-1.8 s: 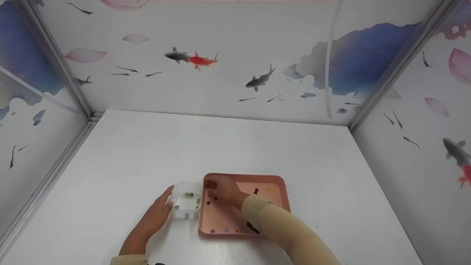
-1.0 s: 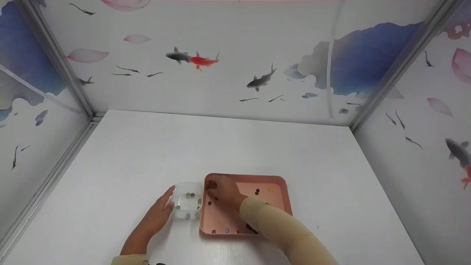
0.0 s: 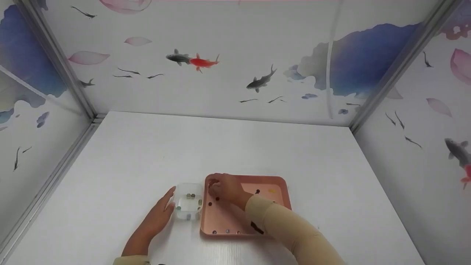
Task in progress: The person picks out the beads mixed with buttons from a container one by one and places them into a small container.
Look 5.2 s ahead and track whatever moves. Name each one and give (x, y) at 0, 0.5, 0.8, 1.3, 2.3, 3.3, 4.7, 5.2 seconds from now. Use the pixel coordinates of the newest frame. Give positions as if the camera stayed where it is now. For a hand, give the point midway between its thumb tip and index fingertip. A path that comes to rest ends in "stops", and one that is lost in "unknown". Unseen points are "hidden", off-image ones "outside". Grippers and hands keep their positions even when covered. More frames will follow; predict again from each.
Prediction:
small dark glass bead: (210, 186) (210, 185) (211, 183) (212, 178) (206, 175) (198, 180) (189, 191) (187, 194)
right hand: (212, 185) (213, 181) (214, 178) (215, 175) (211, 172) (202, 176) (194, 187) (192, 189)

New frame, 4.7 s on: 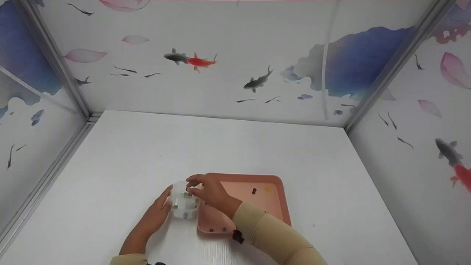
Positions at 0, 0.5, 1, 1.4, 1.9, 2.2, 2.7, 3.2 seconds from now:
small dark glass bead: (187, 189) (185, 191) (184, 193) (183, 194) (184, 195) (183, 206) stops

